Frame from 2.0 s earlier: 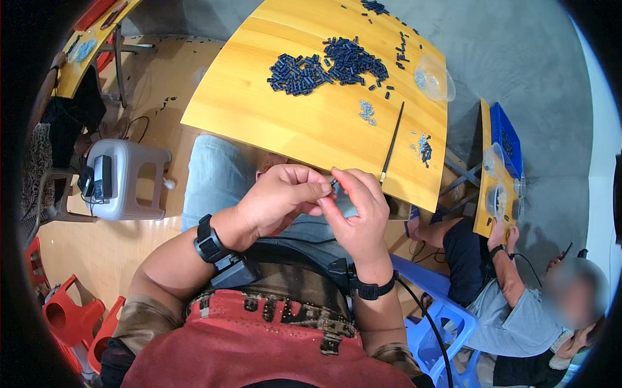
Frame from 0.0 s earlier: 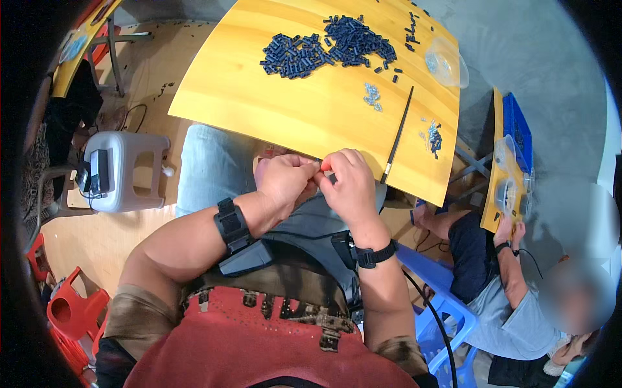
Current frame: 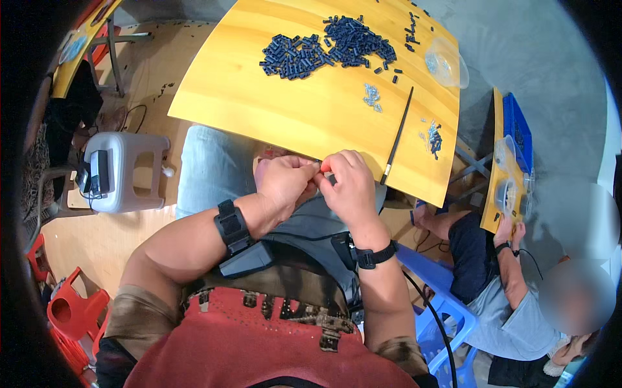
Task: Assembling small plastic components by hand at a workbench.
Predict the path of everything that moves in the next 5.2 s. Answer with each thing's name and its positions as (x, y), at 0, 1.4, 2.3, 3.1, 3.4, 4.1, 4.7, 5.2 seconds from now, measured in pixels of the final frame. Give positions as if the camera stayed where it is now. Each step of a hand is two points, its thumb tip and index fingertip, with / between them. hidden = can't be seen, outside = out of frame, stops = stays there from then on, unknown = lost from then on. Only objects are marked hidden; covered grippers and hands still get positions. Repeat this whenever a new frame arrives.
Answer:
small black plastic assembly: (320, 166) (409, 214) hidden hidden hidden hidden hidden hidden
small black plastic housing: (379, 70) (379, 70) (379, 70) (379, 70) (379, 72) (336, 121) (334, 173) (342, 186)
left hand: (315, 168)/(319, 174) (305, 164)/(310, 167) (298, 130)/(305, 133) (277, 112)/(284, 115) (281, 112)/(286, 115) (312, 129)/(313, 127) (314, 163)/(321, 164) (322, 171)/(329, 172)
right hand: (320, 178)/(330, 173) (404, 216)/(408, 214) (411, 186)/(415, 179) (384, 80)/(383, 72) (384, 80)/(380, 73) (344, 133)/(346, 127) (342, 173)/(344, 162) (337, 194)/(345, 177)

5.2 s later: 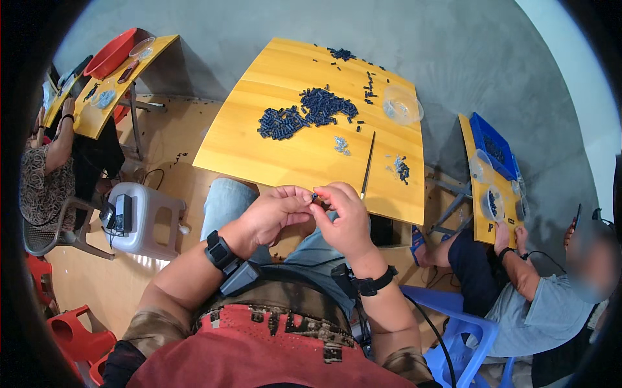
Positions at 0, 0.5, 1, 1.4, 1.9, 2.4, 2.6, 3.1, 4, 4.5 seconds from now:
small black plastic housing: (316, 199) (308, 193) (293, 154) (288, 158) (288, 157) (280, 150) stops
left hand: (305, 197)/(310, 198) (302, 195)/(306, 197) (287, 156)/(289, 159) (283, 165)/(285, 166) (282, 164)/(284, 165) (273, 155)/(275, 156) (275, 154)/(276, 155) stops
right hand: (316, 210)/(319, 196) (307, 204)/(309, 190) (341, 182)/(345, 177) (348, 172)/(350, 171) (346, 173)/(347, 173) (340, 172)/(342, 173) (339, 172)/(341, 173) (341, 172)/(342, 174) (339, 159)/(340, 157) (342, 168)/(342, 161)

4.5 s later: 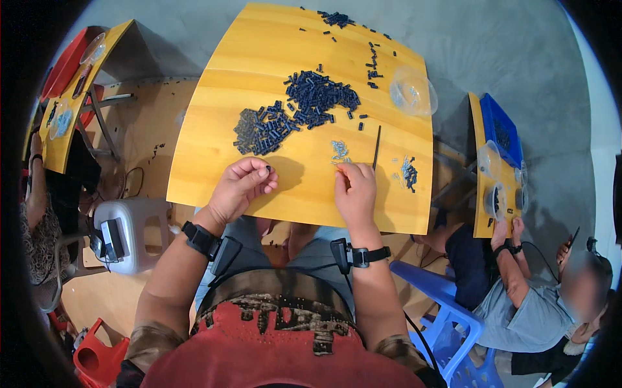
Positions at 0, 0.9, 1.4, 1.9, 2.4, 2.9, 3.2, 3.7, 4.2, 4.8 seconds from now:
small black plastic housing: (268, 170) (268, 166) (267, 165) (268, 165) (267, 166) (265, 168) (271, 169) (304, 210) (309, 229) (306, 227)
tiny silvery-blue insert: hidden hidden (338, 159) (332, 167) (330, 172) (329, 176) (325, 184) (331, 206) (315, 225) (308, 226)
right hand: (341, 177)/(341, 169) (338, 167)/(338, 165) (342, 166)/(342, 164) (338, 172)/(339, 170) (331, 175)/(331, 172) (328, 185)/(330, 177) (327, 191)/(327, 185) (338, 212)/(333, 204) (320, 227)/(316, 221) (312, 229)/(310, 223)

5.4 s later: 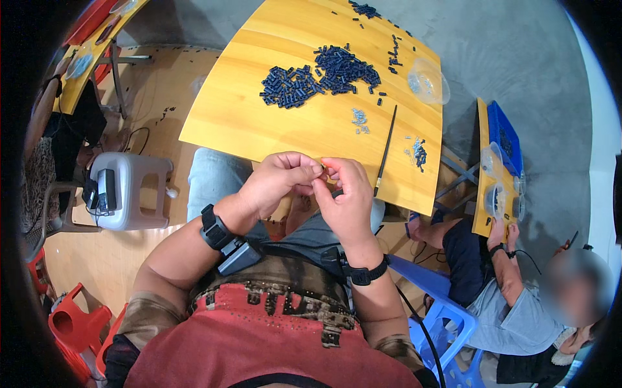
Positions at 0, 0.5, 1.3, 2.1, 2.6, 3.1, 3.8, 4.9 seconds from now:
small black plastic housing: (324, 170) (318, 168) (308, 177) (307, 131) stops
left hand: (316, 166)/(317, 171) (310, 168)/(316, 172) (300, 172)/(305, 176) (300, 131)/(301, 133) (299, 135)/(301, 136) (297, 133)/(300, 135) (302, 135)/(304, 137) (303, 135)/(306, 135)
right hand: (317, 184)/(325, 165) (316, 178)/(321, 163) (316, 186)/(322, 172) (363, 105)/(363, 103) (353, 99)/(355, 99) (372, 101)/(373, 101) (337, 90)/(339, 88) (345, 89)/(344, 88)

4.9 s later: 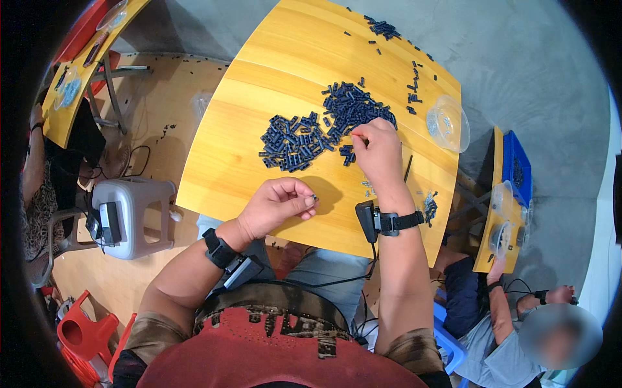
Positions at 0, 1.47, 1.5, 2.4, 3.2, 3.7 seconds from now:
small black plastic housing: (315, 198) (313, 198) (313, 198) (334, 262) (333, 276) (330, 279)
small black plastic cap: (350, 135) (368, 154) (367, 158) (339, 261) (336, 275) (331, 276)
left hand: (308, 202)/(311, 202) (307, 201)/(310, 202) (306, 201)/(309, 202) (328, 266)/(330, 264) (326, 282)/(330, 275) (323, 285)/(325, 279)
right hand: (356, 138)/(355, 137) (362, 165)/(366, 161) (361, 168)/(365, 163) (343, 263)/(343, 253) (339, 278)/(340, 268) (336, 282)/(338, 275)

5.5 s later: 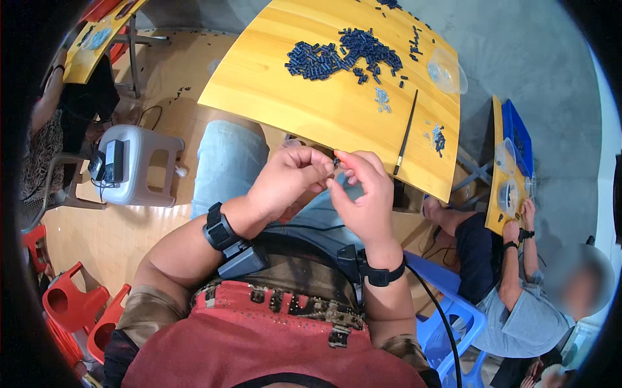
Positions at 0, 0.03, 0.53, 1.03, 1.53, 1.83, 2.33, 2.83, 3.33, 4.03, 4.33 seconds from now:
small black plastic housing: (335, 163) (336, 163) (332, 172) (333, 159) (335, 157) (334, 159) (394, 186) (431, 204) hidden hidden hidden
small black plastic cap: (336, 161) (336, 161) (332, 171) (334, 158) (336, 156) (335, 158) (395, 185) (432, 203) hidden hidden hidden
left hand: (326, 170)/(328, 175) (325, 170)/(327, 175) (326, 173)/(329, 176) (329, 160)/(332, 164) (330, 158)/(335, 163) (328, 157)/(333, 165) (333, 160)/(338, 169) (340, 180)/(342, 186) (337, 177)/(337, 182) (322, 133)/(328, 138) (319, 128)/(326, 132)
right hand: (334, 180)/(340, 159) (333, 183)/(339, 159) (331, 185)/(334, 167) (334, 172)/(344, 162) (336, 168)/(344, 164) (334, 168)/(341, 165) (336, 172)/(341, 159) (412, 208)/(420, 204) (409, 193)/(414, 186) (366, 93)/(368, 92) (363, 85)/(363, 84)

